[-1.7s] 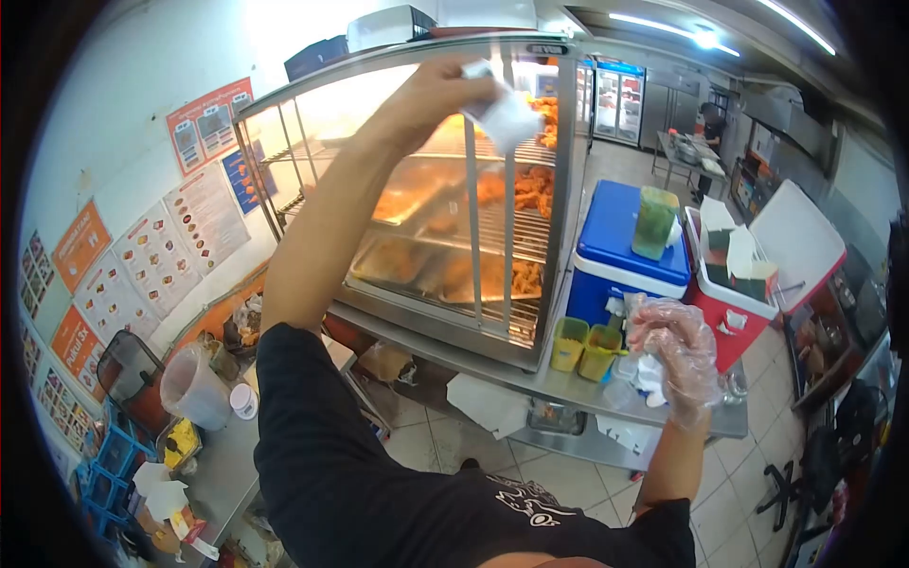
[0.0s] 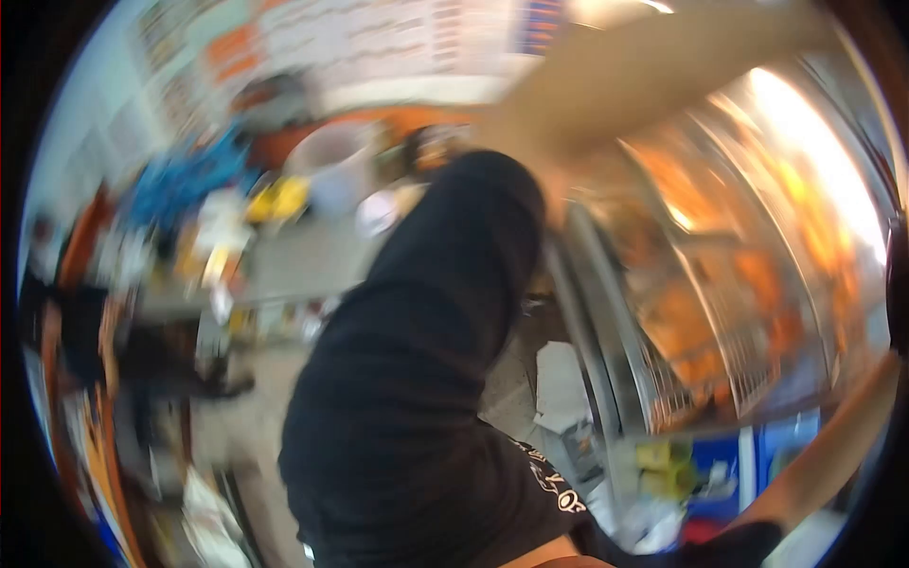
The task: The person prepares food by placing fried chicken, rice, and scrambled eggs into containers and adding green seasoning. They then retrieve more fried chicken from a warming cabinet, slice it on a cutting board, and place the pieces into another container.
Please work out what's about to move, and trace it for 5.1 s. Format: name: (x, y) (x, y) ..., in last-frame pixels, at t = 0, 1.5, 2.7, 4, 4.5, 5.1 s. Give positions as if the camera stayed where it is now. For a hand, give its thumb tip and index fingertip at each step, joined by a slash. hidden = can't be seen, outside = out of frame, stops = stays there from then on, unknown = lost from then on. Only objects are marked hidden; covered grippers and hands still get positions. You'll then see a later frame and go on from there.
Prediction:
white paper order receipt: hidden hidden hidden (712, 513) (781, 485) (566, 493)
white and navy takeout box: hidden (281, 240) hidden hidden hidden (272, 264)
paper-wrapped rice ball: hidden hidden hidden (800, 469) (808, 462) (684, 529)

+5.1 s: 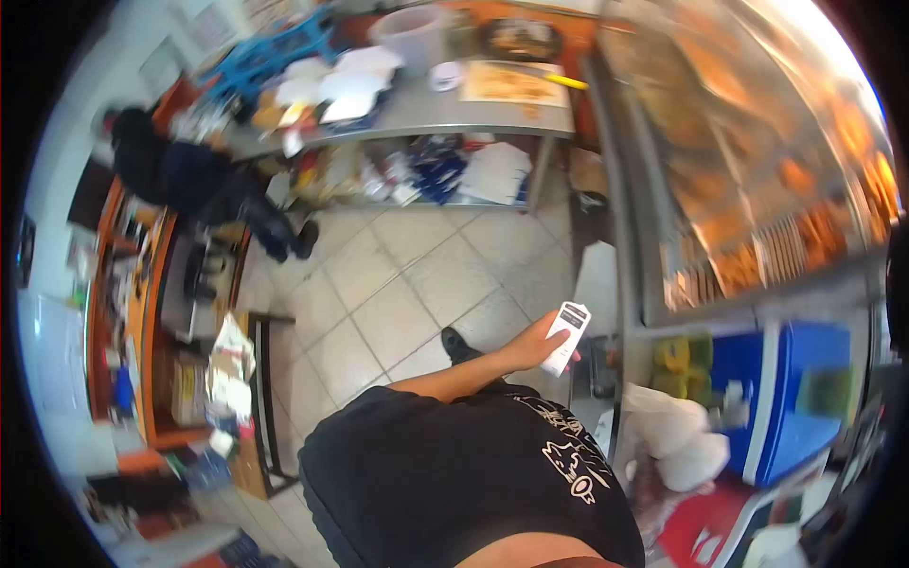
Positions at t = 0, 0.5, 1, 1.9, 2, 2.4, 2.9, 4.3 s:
white paper order receipt: (565, 338) (329, 186) (286, 123) (252, 73) (257, 73) (264, 72) (286, 82) hidden
paper-wrapped rice ball: (682, 423) (349, 177) (340, 89) (354, 56) (344, 40) (360, 80) (350, 86) hidden
paper-wrapped rice ball: (696, 460) (381, 170) (354, 87) hidden hidden hidden (331, 107) (331, 107)
left hand: (572, 336)/(580, 323) (337, 186)/(349, 184) (284, 124)/(275, 119) (248, 77)/(249, 73) (253, 76)/(255, 72) (261, 74)/(264, 71) (280, 89)/(286, 82) (320, 145)/(323, 140)
right hand: (712, 493)/(695, 421) (400, 153)/(382, 161) (355, 78)/(357, 89) (358, 45)/(376, 52) (344, 37)/(367, 34) (362, 85)/(371, 82) (359, 71)/(368, 66) (335, 125)/(333, 122)

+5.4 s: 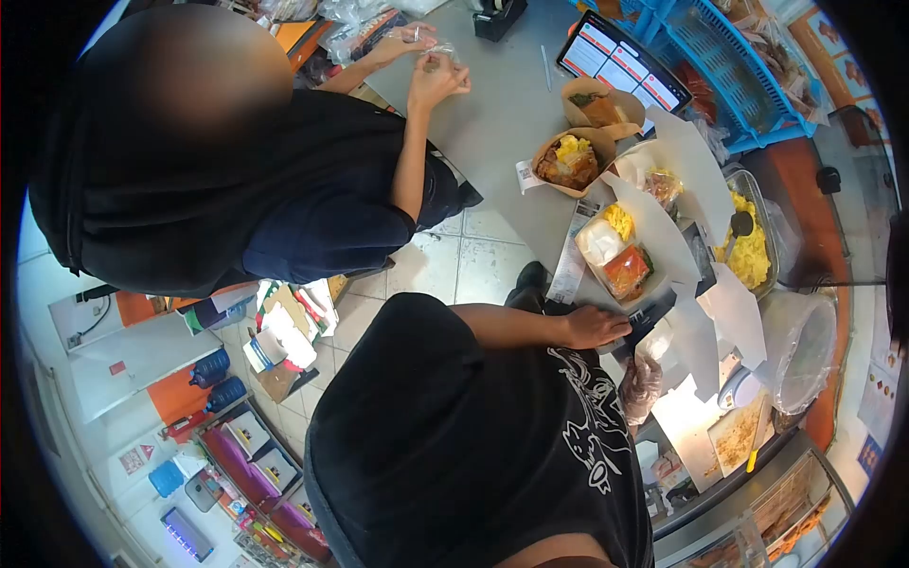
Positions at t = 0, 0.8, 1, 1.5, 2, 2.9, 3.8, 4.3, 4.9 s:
left hand: (611, 340)/(626, 329) (612, 339)/(624, 325) (607, 336)/(614, 329) (608, 346)/(614, 340) (609, 350)/(611, 342) (590, 360)/(580, 354) (563, 388)/(560, 381) (561, 351)/(559, 337) outside
right hand: (636, 363)/(639, 354) (636, 353)/(639, 342) (636, 353)/(639, 343) (636, 360)/(638, 345) (626, 354)/(632, 337) (599, 456)/(606, 455) (597, 473)/(597, 469) outside outside

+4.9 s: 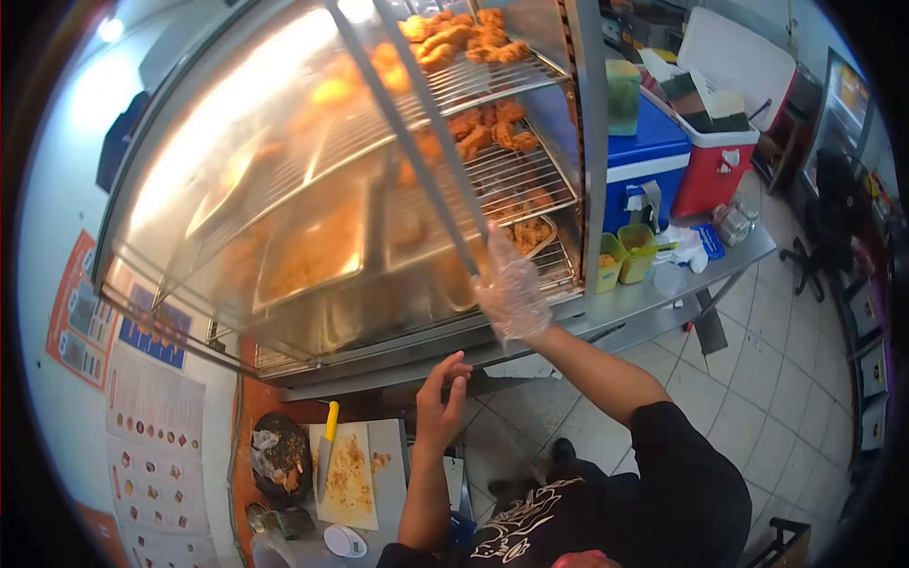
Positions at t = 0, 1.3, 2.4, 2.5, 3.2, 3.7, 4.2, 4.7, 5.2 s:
sliding glass cabinet door: (362, 192) (269, 328) stops
fried chicken fillet: hidden (391, 70) (374, 344) (362, 389) (357, 497) stops
fried chicken fillet: hidden hidden (315, 385) (315, 421) (324, 495) stops
yellow-handled kitchen knife: (327, 447) (327, 447) (327, 447) (327, 447) (327, 447) (330, 451) (340, 473) (348, 481) (349, 493)
left hand: (461, 378)/(460, 357) (436, 361)/(443, 350) (427, 511)/(423, 503) (421, 514)/(417, 507) outside (371, 549)/(367, 547) (313, 493)/(304, 493) (322, 466)/(322, 466) (326, 471)/(322, 472)
right hand: (484, 279)/(503, 224) (371, 85)/(380, 55) (346, 386)/(329, 384) (325, 414)/(317, 416) (353, 508)/(334, 521) (329, 426)/(324, 426) (334, 455)/(360, 443) (358, 473)/(368, 460) (361, 473)/(371, 460)

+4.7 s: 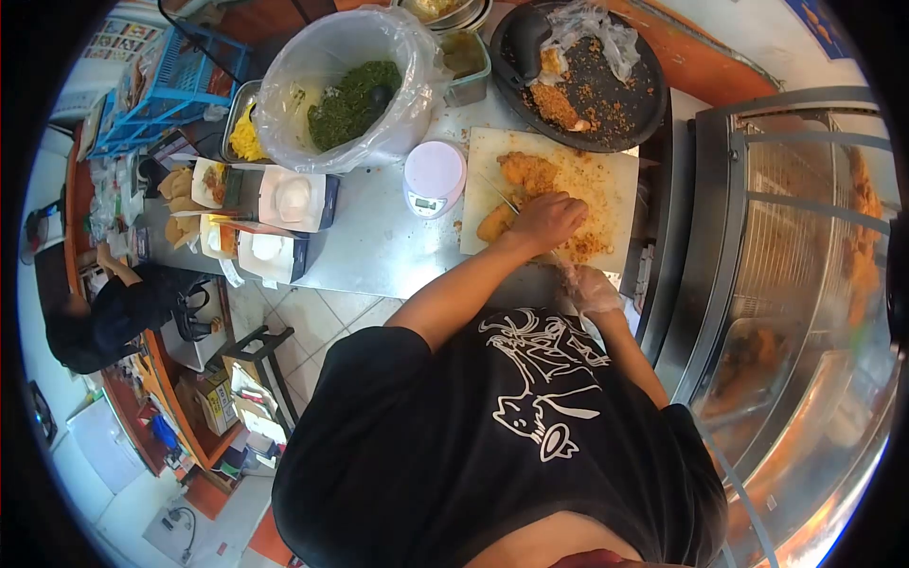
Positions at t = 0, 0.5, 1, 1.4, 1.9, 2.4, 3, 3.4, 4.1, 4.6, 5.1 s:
fried chicken fillet: (528, 172) (528, 172) (528, 172) (528, 172) (528, 172) (578, 217) (580, 206) stops
yellow-handled kitchen knife: (547, 241) (528, 235) (525, 254) (522, 258) (534, 134) (561, 154) (606, 239) (608, 240) (604, 241) (596, 247) (584, 249)
left hand: (584, 219)/(582, 214) (574, 229)/(575, 221) (564, 240)/(561, 236) (556, 245)/(553, 243) (463, 269)/(463, 270) (438, 284)/(441, 284) (653, 253)/(646, 249) (656, 242)/(648, 237) (650, 243)/(645, 239) (637, 245)/(632, 243) (625, 240)/(623, 238)
right hand: (560, 276)/(571, 278) (560, 285)/(571, 285) (553, 286)/(569, 296) (550, 299)/(554, 286) (545, 210)/(571, 196) (582, 214)/(600, 189) (615, 286)/(602, 313) (616, 277)/(605, 307) (613, 279)/(605, 307) (606, 279)/(602, 306) (598, 282)/(599, 303)

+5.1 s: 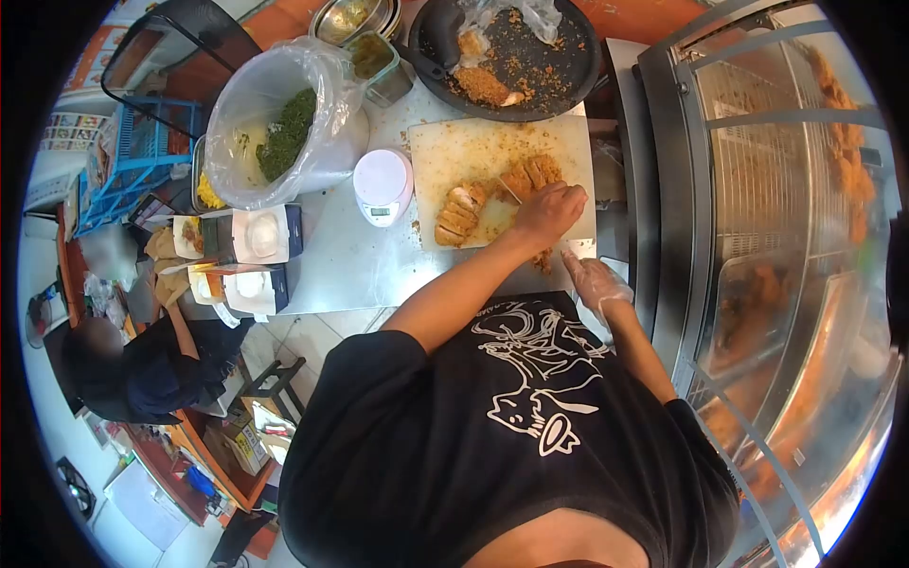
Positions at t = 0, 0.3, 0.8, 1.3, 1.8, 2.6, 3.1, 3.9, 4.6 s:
fried chicken fillet: (530, 177) (530, 177) (530, 177) (532, 174) (251, 255) (433, 233) (452, 232) (444, 228) (436, 223)
yellow-handled kitchen knife: (543, 220) (532, 215) (557, 80) (539, 87) stops
left hand: (582, 202)/(578, 200) (575, 213)/(575, 209) (397, 357)/(402, 356) (394, 400)/(403, 400) (369, 411)/(368, 404) (252, 249)/(257, 241) (277, 249)/(278, 246) (273, 240)/(270, 237) (279, 241)/(281, 232)
right hand: (564, 251)/(576, 273) (565, 250)/(572, 266) (574, 136)/(593, 131) (524, 180)/(531, 156) (264, 259)/(241, 245) (417, 246)/(440, 220) (437, 242)/(458, 217) (430, 240)/(452, 217) (423, 238)/(443, 212)

